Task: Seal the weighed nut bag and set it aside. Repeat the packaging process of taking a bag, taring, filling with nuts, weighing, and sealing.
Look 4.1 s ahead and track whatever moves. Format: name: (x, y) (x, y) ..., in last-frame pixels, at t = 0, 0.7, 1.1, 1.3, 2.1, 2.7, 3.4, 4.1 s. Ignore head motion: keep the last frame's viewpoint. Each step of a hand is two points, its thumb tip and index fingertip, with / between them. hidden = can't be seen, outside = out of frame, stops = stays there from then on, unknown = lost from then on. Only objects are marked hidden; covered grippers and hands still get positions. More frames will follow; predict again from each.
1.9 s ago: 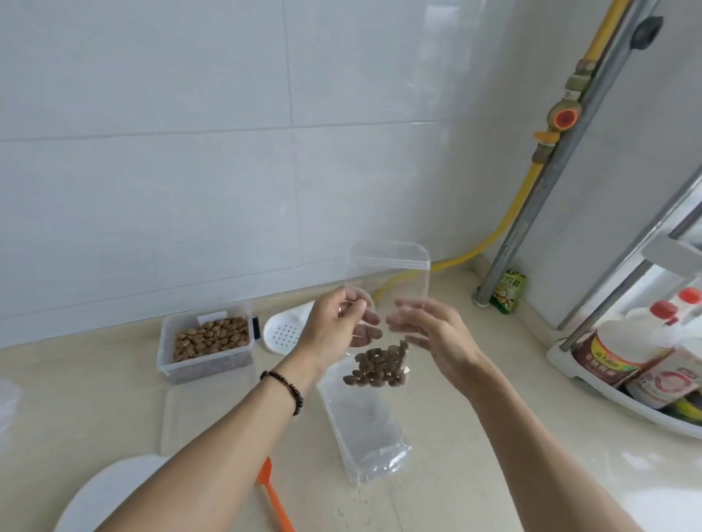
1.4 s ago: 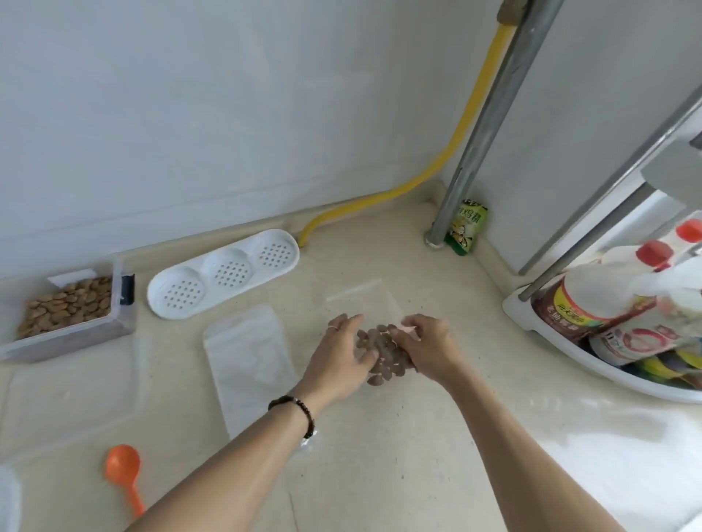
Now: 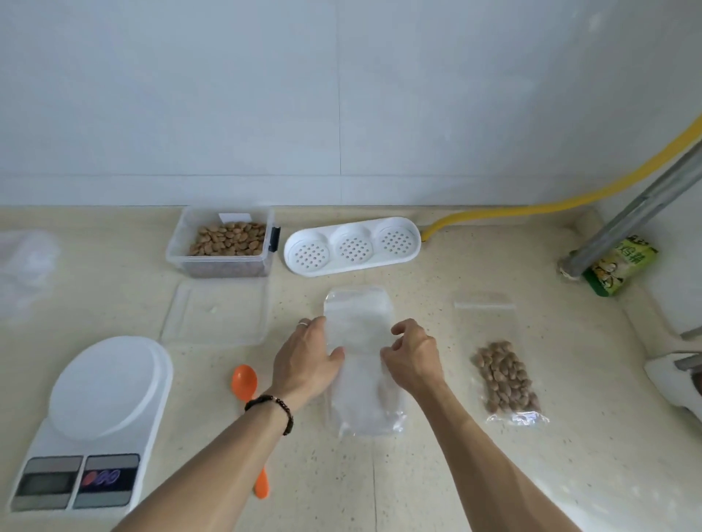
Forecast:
clear zip bag: (362, 356) (306, 282) (101, 340) (72, 374) (57, 394) stops
left hand: (341, 345)/(329, 336) (255, 321)/(263, 281) (46, 320)/(37, 286) (16, 355)/(25, 322) outside outside (3, 525)/(22, 468) (15, 517)/(17, 465)
right hand: (393, 351)/(396, 331) (331, 284)/(350, 264) (193, 334)/(187, 325) (151, 363)/(160, 349) (148, 421)/(176, 405) (126, 483)/(158, 470) (111, 474)/(166, 446) (123, 465)/(173, 440)

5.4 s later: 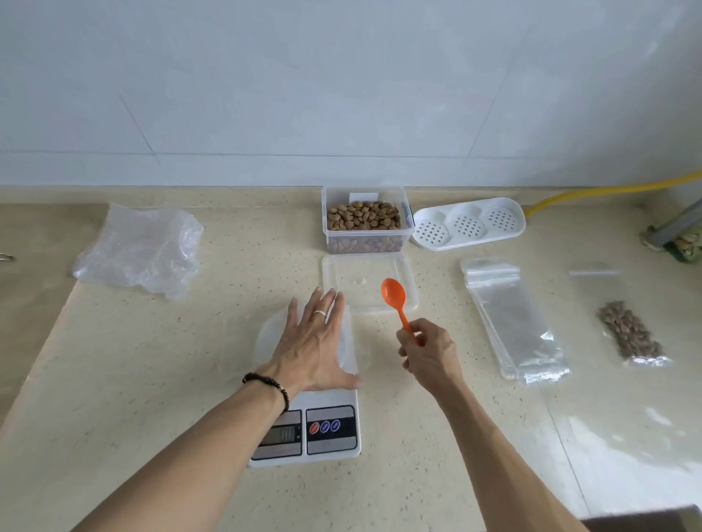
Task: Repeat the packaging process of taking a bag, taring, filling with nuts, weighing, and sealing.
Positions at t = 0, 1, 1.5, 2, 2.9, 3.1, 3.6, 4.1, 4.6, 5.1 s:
clear zip bag: (296, 346) (334, 285) (317, 225) (315, 223) (331, 209) (333, 201) (334, 204) (318, 211) (324, 211) (340, 203)
orange plastic spoon: (407, 326) (369, 251) (409, 211) (385, 204) (401, 182) (383, 167) (374, 161) (391, 194) (391, 207) (390, 170)
left hand: (364, 381)/(339, 288) (361, 303)/(332, 239) (339, 245)/(320, 192) (333, 241)/(318, 190) (352, 220)/(329, 172) (356, 209)/(331, 159) (358, 213)/(328, 158) (335, 227)/(311, 170) (339, 227)/(317, 170) (359, 215)/(333, 161)
right hand: (403, 330)/(400, 337) (363, 264)/(358, 275) (418, 215)/(413, 213) (407, 204)/(398, 204) (431, 188)/(427, 182) (406, 166)/(398, 162) (398, 160)/(387, 159) (411, 197)/(400, 195) (417, 215)/(410, 207) (416, 170)/(407, 164)

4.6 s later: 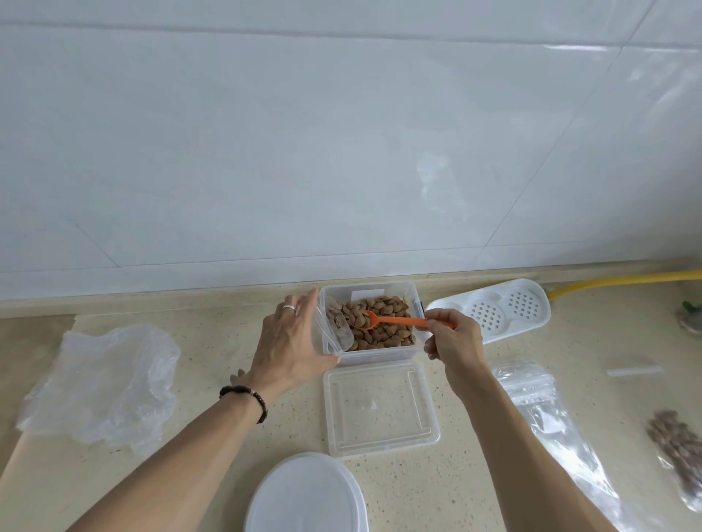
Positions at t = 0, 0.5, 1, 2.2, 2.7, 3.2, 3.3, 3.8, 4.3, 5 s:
clear zip bag: (325, 333) (343, 325) (347, 321) (336, 327) (347, 322) (339, 324) (336, 328) (319, 329) (332, 326) (333, 324)
orange plastic spoon: (404, 321) (403, 300) (399, 292) (415, 303) (393, 296) (417, 291) (417, 309) (393, 326) (412, 300) (380, 296)
left hand: (344, 352)/(314, 280) (367, 339)/(333, 270) (370, 335)/(335, 268) (353, 346)/(327, 276) (368, 341)/(337, 271) (360, 340)/(329, 273) (351, 344)/(325, 276) (340, 348)/(312, 278) (350, 342)/(322, 275) (355, 336)/(318, 270)
right hand: (434, 327)/(425, 318) (436, 295)/(425, 292) (430, 287)/(420, 295) (451, 313)/(446, 303) (423, 290)/(412, 298) (451, 287)/(437, 288) (444, 302)/(432, 307) (424, 329)/(413, 322) (446, 309)/(440, 299) (413, 293)/(399, 298)

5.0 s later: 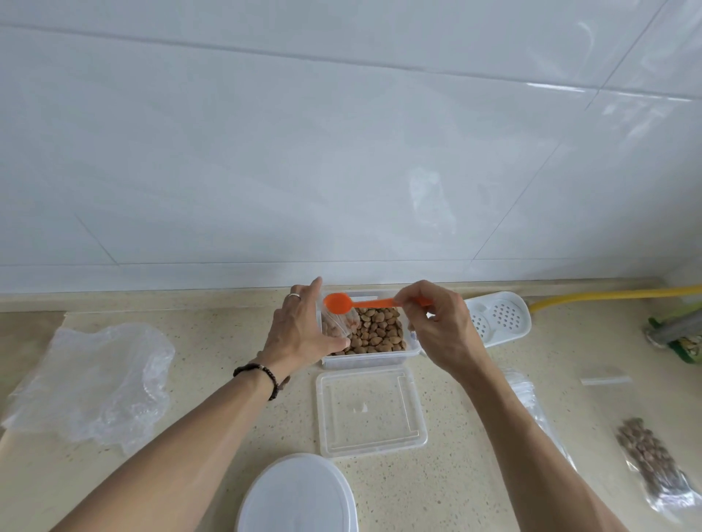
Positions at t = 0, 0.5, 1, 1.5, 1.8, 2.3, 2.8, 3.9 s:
clear zip bag: (330, 328) (325, 367) outside outside outside (308, 527) (329, 525) outside
orange plastic spoon: (375, 303) (428, 340) (479, 520) outside (452, 526) stops
left hand: (350, 340)/(316, 276) (356, 392)/(323, 306) outside/(433, 433) outside/(417, 480) outside/(395, 455) (285, 478)/(284, 486) (313, 486)/(318, 451) outside
right hand: (409, 300)/(396, 304) (460, 370)/(458, 359) outside outside outside (409, 474)/(392, 483) (428, 514)/(412, 517) outside

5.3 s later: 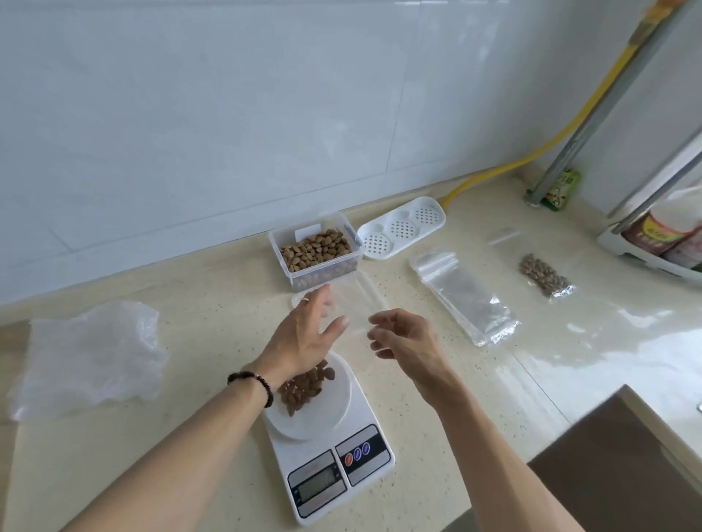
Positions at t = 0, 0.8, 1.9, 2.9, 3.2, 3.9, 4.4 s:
clear zip bag: (332, 349) (316, 308) (508, 221) (541, 261) (514, 270) stops
left hand: (346, 314)/(338, 296) (324, 250)/(322, 262) (478, 184)/(482, 196) (522, 234)/(494, 206) (543, 297)/(520, 268) (532, 294)/(511, 259) (484, 274)/(465, 254)
right hand: (375, 332)/(370, 324) (344, 261)/(347, 272) (517, 174)/(530, 181) (548, 260)/(558, 265) (546, 267)/(537, 260) (554, 265)/(540, 249) (504, 261)/(498, 250)

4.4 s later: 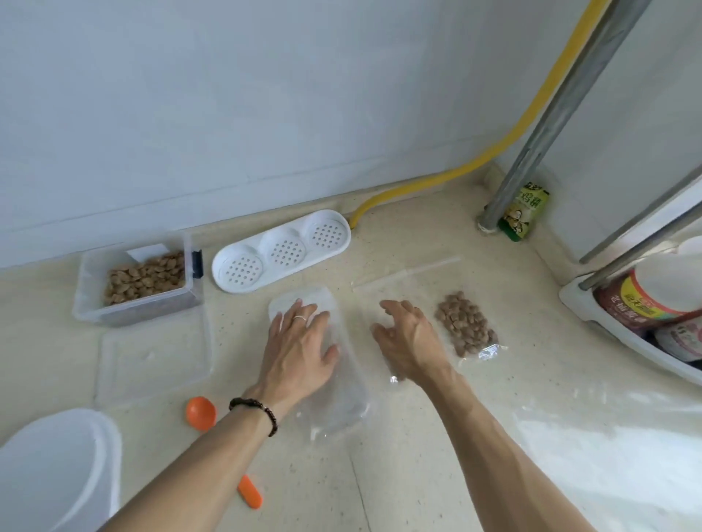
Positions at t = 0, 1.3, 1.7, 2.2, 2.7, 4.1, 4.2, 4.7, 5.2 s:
clear zip bag: hidden (107, 399) (3, 486) outside outside outside outside outside (38, 462)
orange plastic spoon: (223, 451) (223, 451) (223, 451) (223, 451) (223, 451) (223, 451) (223, 451) (223, 451) (200, 443)
left hand: (337, 341)/(326, 306) (71, 421)/(71, 401) outside outside outside outside outside outside/(55, 471) (99, 493)/(86, 405)
right hand: (374, 324)/(383, 303) (176, 343)/(191, 316) (96, 459)/(113, 437) (107, 454)/(136, 429) outside outside outside (190, 499)/(207, 470) (204, 452)/(206, 446)

